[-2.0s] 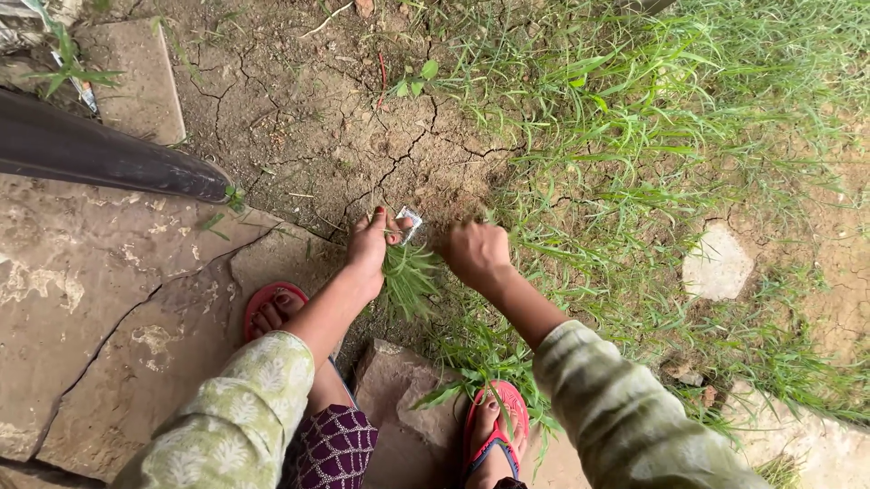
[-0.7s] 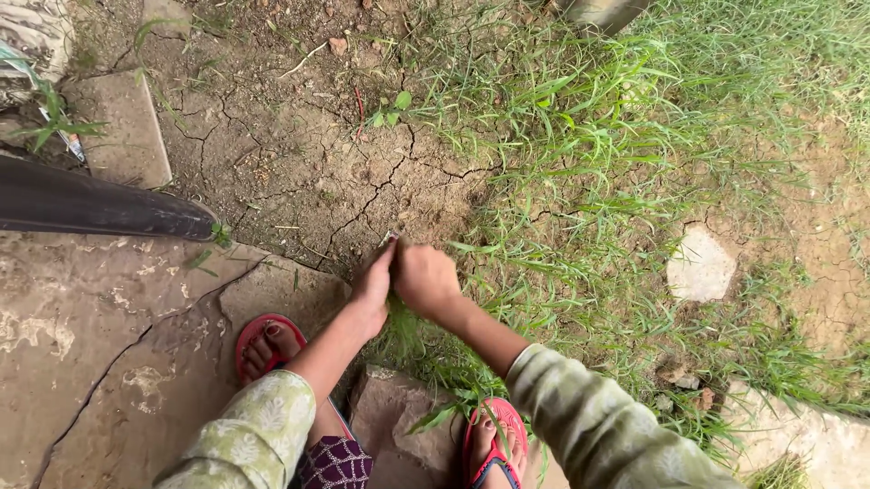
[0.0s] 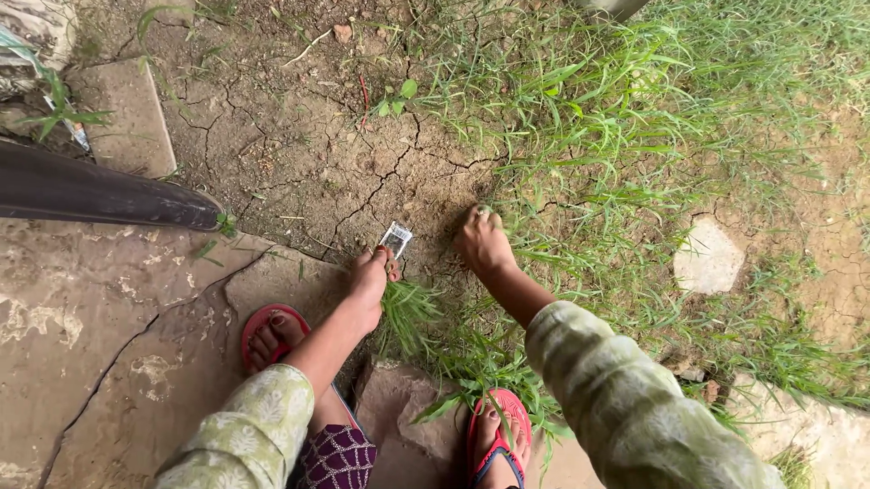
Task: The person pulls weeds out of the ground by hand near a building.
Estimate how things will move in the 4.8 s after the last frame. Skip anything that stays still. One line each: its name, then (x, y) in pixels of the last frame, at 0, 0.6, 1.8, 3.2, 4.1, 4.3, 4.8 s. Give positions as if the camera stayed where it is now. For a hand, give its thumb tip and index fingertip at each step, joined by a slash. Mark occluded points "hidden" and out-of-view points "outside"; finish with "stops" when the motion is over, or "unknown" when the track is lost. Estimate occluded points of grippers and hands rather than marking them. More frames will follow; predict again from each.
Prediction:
bunch of green grass weeds: (405, 311) (406, 316) (396, 318) (396, 330) (401, 352) stops
left hand: (380, 253)/(393, 260) (387, 256)/(397, 265) (387, 249)/(404, 258) (387, 270)/(396, 279) (395, 292)/(405, 304) (401, 302)/(414, 307) (391, 294)/(403, 299)
right hand: (476, 239)/(477, 221) (458, 252)/(461, 261) (468, 254)/(476, 269) (438, 276)/(450, 289) (440, 299)/(452, 302) (447, 303)/(450, 301) (442, 317)/(445, 319)

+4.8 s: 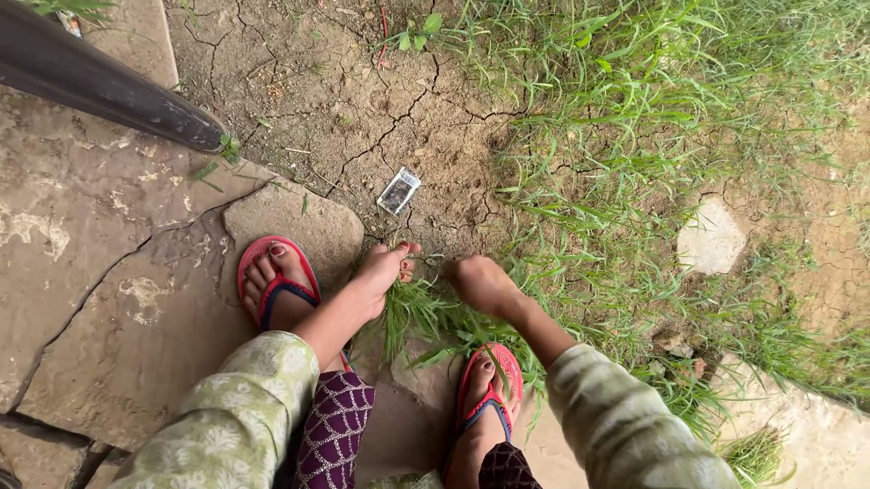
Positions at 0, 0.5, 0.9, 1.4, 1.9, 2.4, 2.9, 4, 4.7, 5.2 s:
bunch of green grass weeds: (411, 304) (432, 283) (397, 273) (398, 297) (420, 290) (438, 283) (372, 275) (415, 328) (409, 306) (393, 304)
left hand: (404, 245)/(417, 252) (431, 204)/(428, 216) (376, 209)/(384, 224) (415, 233)/(413, 247) (419, 228)/(428, 243) (423, 209)/(422, 223) (373, 205)/(362, 224) (425, 245)/(422, 249) (429, 249)/(433, 263) (402, 240)/(406, 253)
right hand: (454, 274)/(456, 276) (440, 211)/(437, 221) (473, 218)/(456, 207) (453, 243)/(452, 239) (464, 203)/(471, 222) (445, 217)/(438, 240) (428, 278)/(415, 266) (416, 264)/(416, 250) (450, 256)/(458, 248) (448, 285)/(451, 279)

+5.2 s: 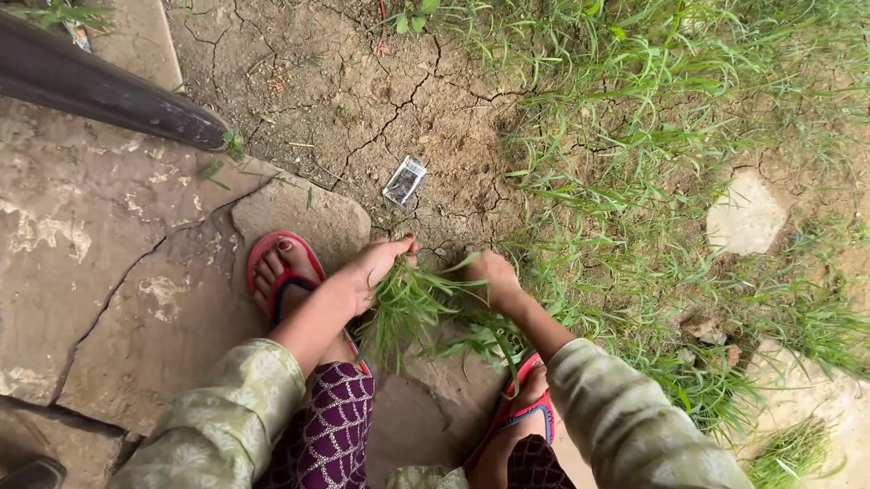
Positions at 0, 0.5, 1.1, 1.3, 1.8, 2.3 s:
bunch of green grass weeds: (402, 302) (434, 284) (383, 320) (381, 322) (386, 290) (345, 240)
single thin grass stalk: hidden hidden hidden hidden (524, 169) (681, 118)
left hand: (410, 237)/(414, 250) (422, 214)/(423, 226) (415, 257)/(411, 268) (414, 262)/(408, 273) (403, 210)/(398, 236) (307, 148)/(303, 176)
right hand: (460, 280)/(464, 275) (436, 212)/(437, 239) (446, 299)/(456, 294) (453, 290)/(457, 291) (524, 168)/(514, 197) (665, 138)/(640, 167)

